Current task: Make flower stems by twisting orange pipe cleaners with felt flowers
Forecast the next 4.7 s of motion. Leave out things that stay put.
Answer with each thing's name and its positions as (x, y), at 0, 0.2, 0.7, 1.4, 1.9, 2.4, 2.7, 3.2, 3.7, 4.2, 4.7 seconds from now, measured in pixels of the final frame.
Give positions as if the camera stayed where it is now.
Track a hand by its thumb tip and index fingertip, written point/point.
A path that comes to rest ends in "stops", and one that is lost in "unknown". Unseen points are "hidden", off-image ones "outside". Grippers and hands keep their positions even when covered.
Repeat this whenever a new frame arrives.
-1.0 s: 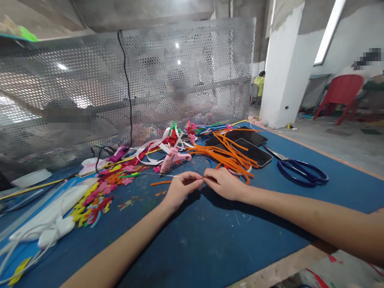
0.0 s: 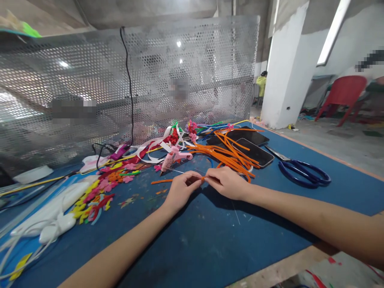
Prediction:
left hand: (204, 181)/(203, 180) (204, 181)/(204, 180) (201, 180)/(198, 173) (206, 184)/(200, 177) (204, 180)/(202, 180) (204, 180)/(203, 176) (204, 180)/(203, 173) (205, 181)/(201, 175) (204, 179)/(202, 177) (204, 179)/(202, 178) (203, 175)/(203, 175)

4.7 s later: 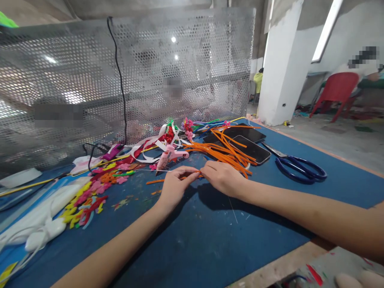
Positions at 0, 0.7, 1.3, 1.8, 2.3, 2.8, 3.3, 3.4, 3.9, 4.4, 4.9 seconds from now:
thin wire stem wrapped in orange: (200, 173) (196, 169) (193, 164) (194, 165) (196, 170) (195, 172) (196, 171) (196, 173) (201, 177) stops
left hand: (199, 174)/(199, 174) (199, 168)/(197, 173) (195, 165)/(192, 172) (195, 167)/(192, 168) (196, 168)/(195, 175) (196, 170)/(196, 170) (196, 172)/(198, 170) (196, 172)/(198, 171) (196, 173)/(197, 177) stops
right hand: (203, 175)/(203, 179) (203, 174)/(201, 176) (194, 173)/(198, 178) (197, 168)/(198, 174) (196, 177)/(199, 178) (199, 175)/(204, 179) (198, 174)/(203, 180) (196, 176)/(204, 180) (194, 179)/(203, 185) (203, 176)/(204, 180) (199, 179)/(200, 179)

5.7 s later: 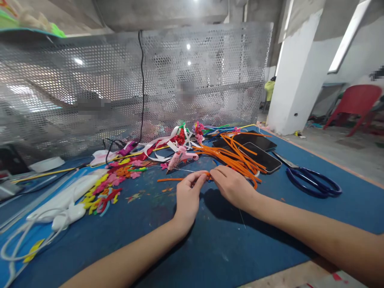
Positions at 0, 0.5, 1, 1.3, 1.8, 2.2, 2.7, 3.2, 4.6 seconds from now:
thin wire stem wrapped in orange: (209, 175) (210, 177) (222, 174) (228, 160) (232, 161) (230, 162) (230, 158) (219, 174) (211, 173)
long orange pipe cleaner: (179, 180) (179, 180) (179, 180) (203, 177) (183, 184) (182, 186) (174, 189) (169, 195) (161, 206)
left hand: (206, 175)/(208, 175) (208, 175)/(210, 176) (206, 176)/(211, 174) (202, 177)/(203, 179) (199, 175)/(203, 176) (206, 178)/(205, 181) (204, 178)/(210, 173) (199, 171)/(204, 167) (209, 169)/(208, 177)
right hand: (214, 178)/(212, 181) (212, 178)/(217, 189) (216, 167)/(216, 173) (226, 155)/(225, 158) (229, 154)/(228, 158) (227, 156)/(227, 160) (227, 155)/(227, 157) (220, 176)/(216, 172) (219, 180)/(206, 177)

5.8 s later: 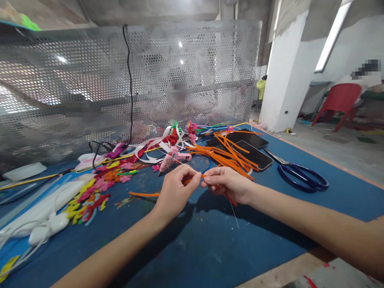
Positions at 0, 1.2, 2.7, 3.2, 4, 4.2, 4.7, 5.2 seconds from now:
thin wire stem wrapped in orange: (204, 178) (208, 183) (214, 197) (204, 181) stops
long orange pipe cleaner: (159, 195) (156, 203) (169, 190) (165, 199) (156, 199) (154, 199) (158, 200) (159, 201)
left hand: (200, 175)/(199, 183) (204, 181)/(205, 187) (208, 200)/(205, 206) (201, 179)/(198, 186) (204, 177)/(204, 185) (202, 179)/(203, 187) (203, 181)/(199, 194) (204, 180)/(202, 192)
right hand: (203, 182)/(205, 181) (208, 184)/(209, 190) (213, 201)/(212, 200) (205, 183)/(205, 186) (204, 182)/(206, 189) stops

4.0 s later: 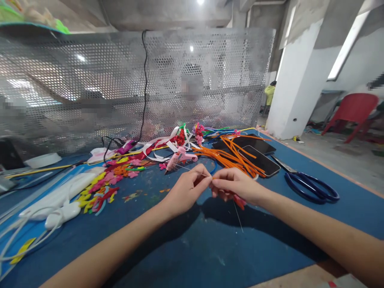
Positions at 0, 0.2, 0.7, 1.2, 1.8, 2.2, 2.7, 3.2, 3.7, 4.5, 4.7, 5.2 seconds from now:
long orange pipe cleaner: (165, 195) (163, 195) (167, 196) (167, 197) (167, 199) (140, 170) (156, 143) (161, 125) (133, 163) (150, 136) (194, 158) (189, 158)
left hand: (212, 178)/(211, 186) (210, 179)/(209, 188) (210, 182)/(206, 194) (211, 180)/(209, 192) (211, 175)/(210, 184) (203, 183)/(205, 184) (194, 176)/(194, 175) (199, 179)/(199, 179) (202, 183)/(204, 185) (210, 182)/(205, 189) (211, 183)/(206, 184) (206, 185)/(209, 186)
right hand: (211, 183)/(213, 190) (212, 186)/(212, 191) (214, 186)/(213, 191) (213, 185)/(212, 192) (215, 178)/(213, 185) (216, 189)/(222, 198) (211, 190)/(206, 193) (212, 183)/(204, 175) (214, 186)/(203, 176) (213, 186)/(216, 198) (213, 188)/(213, 196) (215, 186)/(213, 192)

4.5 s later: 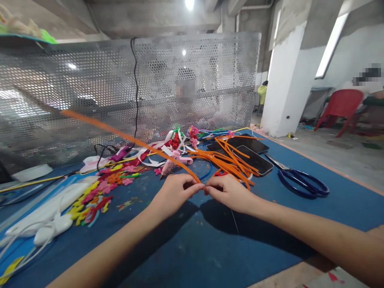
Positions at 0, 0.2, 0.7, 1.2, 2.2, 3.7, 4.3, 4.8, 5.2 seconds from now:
long orange pipe cleaner: (141, 143) (187, 162) (182, 163) (187, 213) (165, 181) (185, 167) (151, 114) (163, 135) (162, 181)
left hand: (204, 185)/(200, 193) (205, 186)/(200, 188) (200, 189)/(204, 190) (197, 195)/(203, 192) (200, 189)/(202, 189) (198, 188)/(202, 188) (204, 182)/(200, 191) (202, 185)/(205, 183) (197, 185)/(200, 184)
right hand: (207, 189)/(211, 201) (208, 191)/(208, 199) (209, 189)/(208, 195) (208, 193)/(207, 200) (208, 190)/(210, 197) (207, 188)/(210, 195) (209, 187)/(209, 193) stops

